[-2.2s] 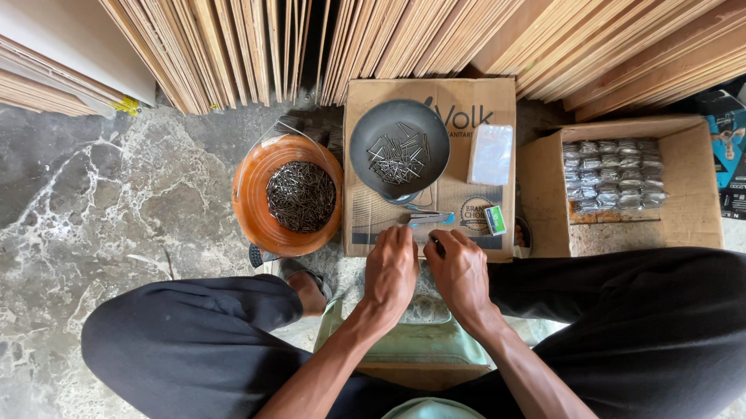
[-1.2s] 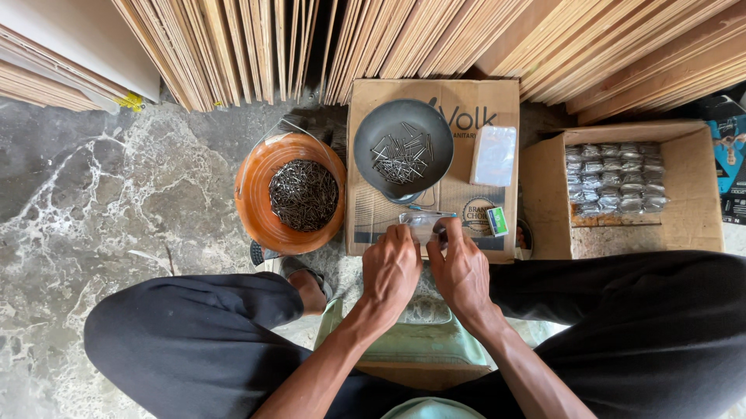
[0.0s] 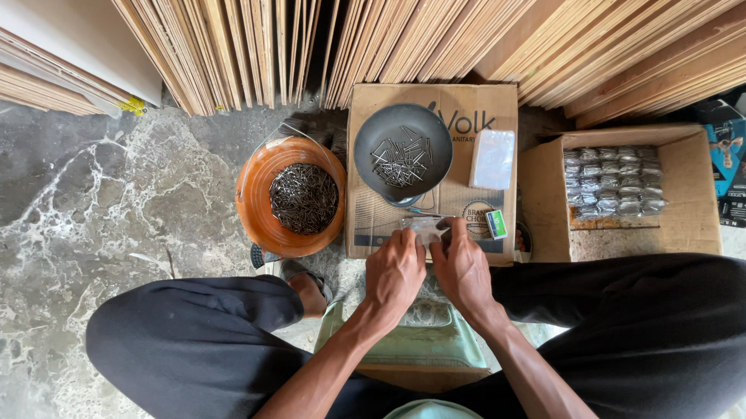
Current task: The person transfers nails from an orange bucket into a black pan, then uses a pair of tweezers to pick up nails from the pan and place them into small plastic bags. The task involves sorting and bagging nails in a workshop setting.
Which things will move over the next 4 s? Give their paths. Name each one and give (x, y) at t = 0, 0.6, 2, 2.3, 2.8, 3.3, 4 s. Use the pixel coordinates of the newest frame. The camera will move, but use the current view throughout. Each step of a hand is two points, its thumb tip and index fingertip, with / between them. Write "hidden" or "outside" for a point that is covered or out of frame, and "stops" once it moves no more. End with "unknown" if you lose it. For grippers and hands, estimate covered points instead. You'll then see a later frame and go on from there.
small clear plastic bag: (424, 229) (408, 230) (401, 250) (408, 239) (408, 241) (402, 237) (391, 242)
left hand: (415, 242)/(413, 248) (399, 250)/(395, 248) (390, 256)/(381, 238) (398, 251)/(409, 235) (384, 248)/(396, 255) (381, 245)/(386, 245) (379, 245)/(371, 259)
right hand: (435, 241)/(442, 229) (420, 242)/(424, 231) (412, 252)/(414, 249) (421, 241)/(418, 232) (409, 244)/(417, 235) (425, 193)/(422, 180) (412, 176)/(414, 175)

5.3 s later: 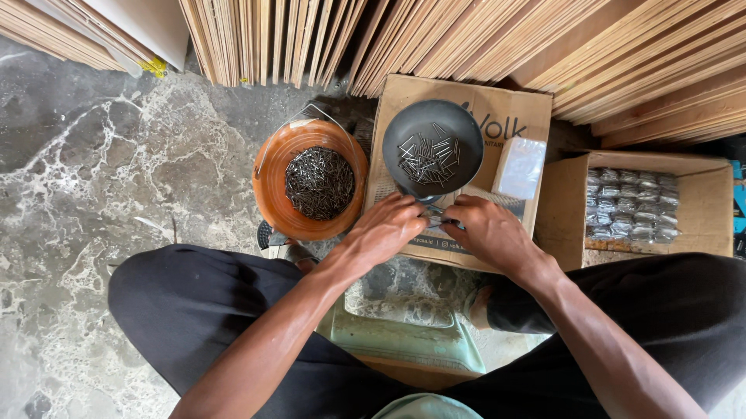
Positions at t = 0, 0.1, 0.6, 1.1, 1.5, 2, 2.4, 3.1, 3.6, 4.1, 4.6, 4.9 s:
small clear plastic bag: (432, 226) (434, 224) (433, 226) (435, 229) (433, 236) (419, 236) (419, 230) stops
left hand: (415, 229)/(416, 232) (414, 227)/(418, 232) (411, 225)/(420, 228) (409, 228)/(415, 234) (420, 237)/(417, 241) (411, 234)/(399, 243) (412, 230)/(404, 242) (409, 229)/(400, 238) (406, 231)/(397, 240) (406, 230)/(396, 240) (406, 234)/(401, 240) (407, 233)/(394, 241)
right hand: (445, 228)/(445, 223) (447, 227)/(444, 223) (446, 230)/(443, 219) (451, 245)/(443, 238) (447, 187)/(450, 172) (444, 184)/(451, 180) (438, 218)/(440, 219) (427, 234)/(427, 230) (432, 242)/(426, 231) (432, 254)/(426, 241) (440, 244)/(435, 237) (441, 238)/(435, 234)

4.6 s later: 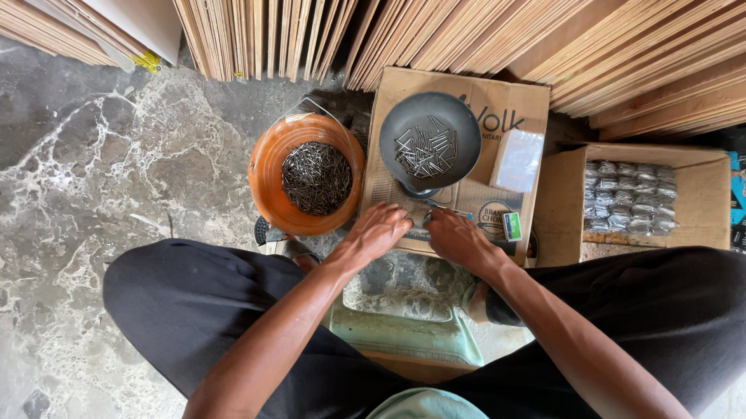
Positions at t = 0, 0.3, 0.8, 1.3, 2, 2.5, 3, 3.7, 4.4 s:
right hand: (435, 238)/(431, 231) (436, 232)/(430, 228) (431, 246)/(427, 236) (429, 212)/(426, 209) (431, 173)/(436, 167) (434, 198)/(431, 190) (423, 228)/(422, 223) (423, 234)/(419, 226) (432, 235)/(428, 230)

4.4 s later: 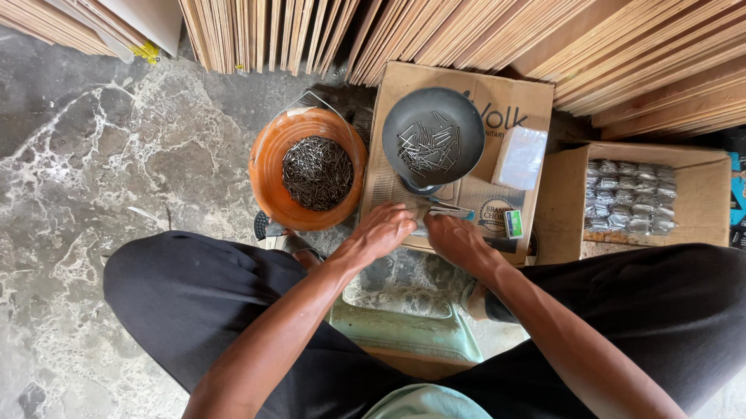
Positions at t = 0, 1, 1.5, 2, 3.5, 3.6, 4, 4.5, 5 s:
right hand: (435, 231)/(430, 226) (428, 238)/(425, 235) (430, 174)/(431, 162) (435, 167)/(436, 157) (427, 225)/(423, 218) (428, 236)/(425, 229) (439, 179)/(437, 175) (423, 175)/(430, 165) (444, 201)/(447, 194)

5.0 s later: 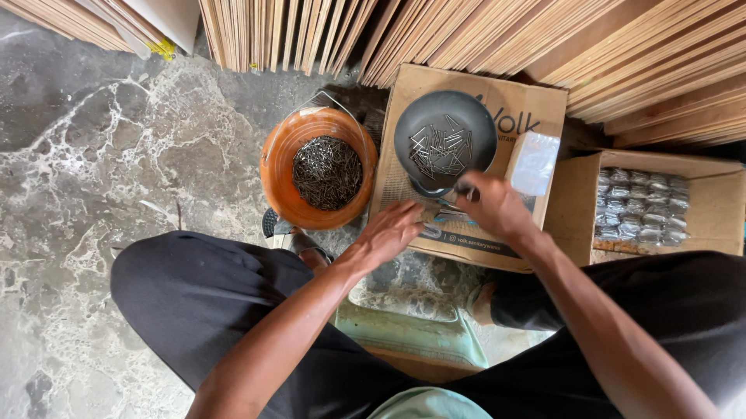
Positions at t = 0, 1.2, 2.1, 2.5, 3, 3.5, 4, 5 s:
right hand: (456, 202)/(459, 196) (437, 233)/(435, 229) (441, 163)/(448, 157) (454, 162)/(458, 155) (441, 237)/(440, 229) (440, 230)/(435, 220) (442, 234)/(436, 226) (444, 168)/(452, 166)

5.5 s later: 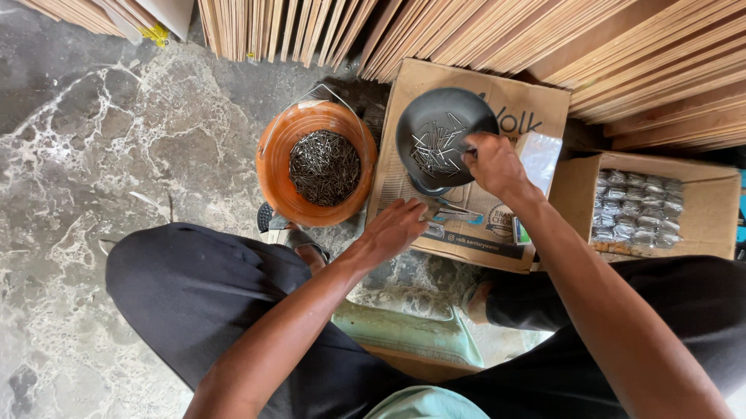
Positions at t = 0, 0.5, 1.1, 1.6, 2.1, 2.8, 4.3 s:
right hand: (465, 156)/(463, 151) (448, 228)/(447, 223) (441, 229)/(436, 219) (446, 213)/(443, 205) (446, 165)/(450, 155) (459, 190)/(461, 183) (442, 235)/(438, 224)

